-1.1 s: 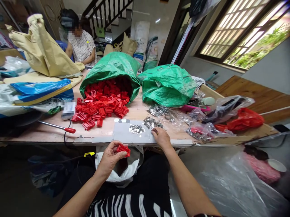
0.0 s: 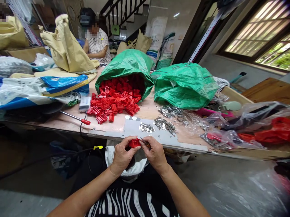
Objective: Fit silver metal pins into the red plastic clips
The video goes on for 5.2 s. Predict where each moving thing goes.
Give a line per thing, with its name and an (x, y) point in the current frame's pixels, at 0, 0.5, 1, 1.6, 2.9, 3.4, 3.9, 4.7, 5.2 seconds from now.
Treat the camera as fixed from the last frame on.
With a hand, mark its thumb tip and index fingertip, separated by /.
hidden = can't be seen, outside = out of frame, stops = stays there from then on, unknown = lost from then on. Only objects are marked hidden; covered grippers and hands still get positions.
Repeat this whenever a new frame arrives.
red plastic clip: (135, 143) (135, 144) (135, 145) (133, 140) (132, 135) stops
thin metal pick tool: (143, 140) (143, 142) (144, 144) (145, 135) hidden hidden hidden hidden hidden
left hand: (139, 147)/(137, 138) (139, 148)/(138, 139) (139, 148)/(138, 139) (136, 143)/(135, 135) (134, 139)/(137, 131) (134, 139)/(137, 133) (134, 140)/(138, 133) (134, 140)/(136, 135) (134, 140)/(138, 133)
right hand: (142, 142)/(141, 143) (142, 143)/(141, 144) (142, 145)/(140, 145) (148, 138)/(143, 134) (139, 140)/(138, 140) (138, 139)/(137, 139) (137, 140)/(135, 140) (138, 141)/(136, 140) (137, 139)/(134, 138)

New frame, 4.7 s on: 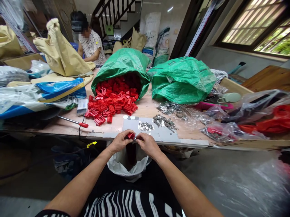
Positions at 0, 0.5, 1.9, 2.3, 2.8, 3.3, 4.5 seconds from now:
red plastic clip: (130, 136) (132, 135) (133, 147) (132, 149) (126, 163) hidden hidden
red plastic clip: (110, 119) (110, 119) (110, 119) (110, 119) (110, 119) (110, 119) (131, 153)
left hand: (133, 140)/(135, 135) (133, 140)/(137, 132) (129, 140)/(132, 142) (130, 144)/(129, 147) (128, 150)/(127, 147) (123, 150)/(125, 148) (137, 158)/(136, 150)
right hand: (137, 140)/(136, 140) (136, 139)/(133, 137) (139, 145)/(134, 143) (133, 154)/(134, 147) (131, 151)/(130, 143) (110, 132)/(108, 125) (150, 138)/(149, 137)

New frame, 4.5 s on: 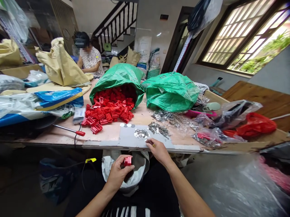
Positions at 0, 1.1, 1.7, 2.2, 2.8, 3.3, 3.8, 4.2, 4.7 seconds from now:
red plastic clip: (128, 161) (127, 150) (130, 151) (131, 151) (129, 151) (131, 153) (130, 155) (131, 156) (130, 153)
thin metal pick tool: (152, 143) (140, 143) (138, 147) (139, 149) (136, 156) (140, 155) hidden hidden hidden
left hand: (134, 165)/(133, 157) (126, 148)/(126, 141) (127, 149)/(127, 142) (128, 149)/(128, 141) (130, 150)/(129, 141) (131, 152)/(131, 144) (132, 154)/(129, 147) (133, 156)/(130, 148) (135, 156)/(129, 149)
right hand: (146, 144)/(145, 144) (137, 147)/(136, 148) (137, 149)/(136, 150) (139, 151)/(135, 149) (135, 158)/(132, 158) (137, 159)/(135, 156) (160, 142)/(159, 140) (169, 138)/(168, 137) (162, 138)/(163, 139)

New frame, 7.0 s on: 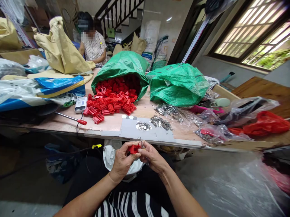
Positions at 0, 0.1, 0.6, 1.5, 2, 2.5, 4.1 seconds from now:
red plastic clip: (135, 149) (135, 150) (131, 139) (132, 134) (133, 134) (132, 135) (133, 143)
thin metal pick tool: (142, 143) (142, 144) (143, 137) hidden hidden hidden hidden
left hand: (139, 153)/(137, 144) (139, 154)/(138, 145) (136, 142)/(134, 136) (135, 138)/(137, 130) (135, 138)/(137, 132) (136, 138)/(136, 133) (130, 137)/(133, 138)
right hand: (139, 150)/(141, 148) (139, 150)/(140, 148) (142, 140)/(140, 138) (140, 138)/(137, 138) (139, 138)/(137, 139) (139, 138)/(136, 137) (139, 140)/(134, 140)

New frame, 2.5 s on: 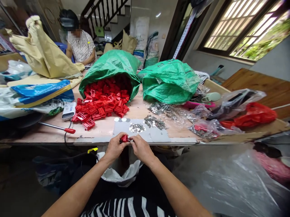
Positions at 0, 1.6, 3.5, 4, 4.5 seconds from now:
red plastic clip: (124, 139) (124, 148) hidden hidden hidden
left hand: (129, 142)/(128, 136) (121, 142)/(124, 143) unknown
right hand: (132, 141)/(129, 140) (130, 145)/(125, 145) (156, 130)/(154, 127) (158, 131)/(155, 129) (160, 132)/(158, 129)

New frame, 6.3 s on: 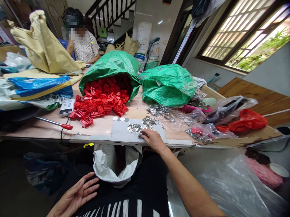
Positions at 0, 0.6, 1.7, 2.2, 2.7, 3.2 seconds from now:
left hand: (85, 180)/(93, 172) (84, 180)/(92, 172) (86, 182)/(91, 173) (88, 184)/(91, 172) stops
right hand: (143, 135)/(140, 132) (146, 135)/(144, 135) (151, 133)/(149, 132) (152, 135)/(151, 134) (151, 136)/(150, 135) (148, 134)/(146, 133)

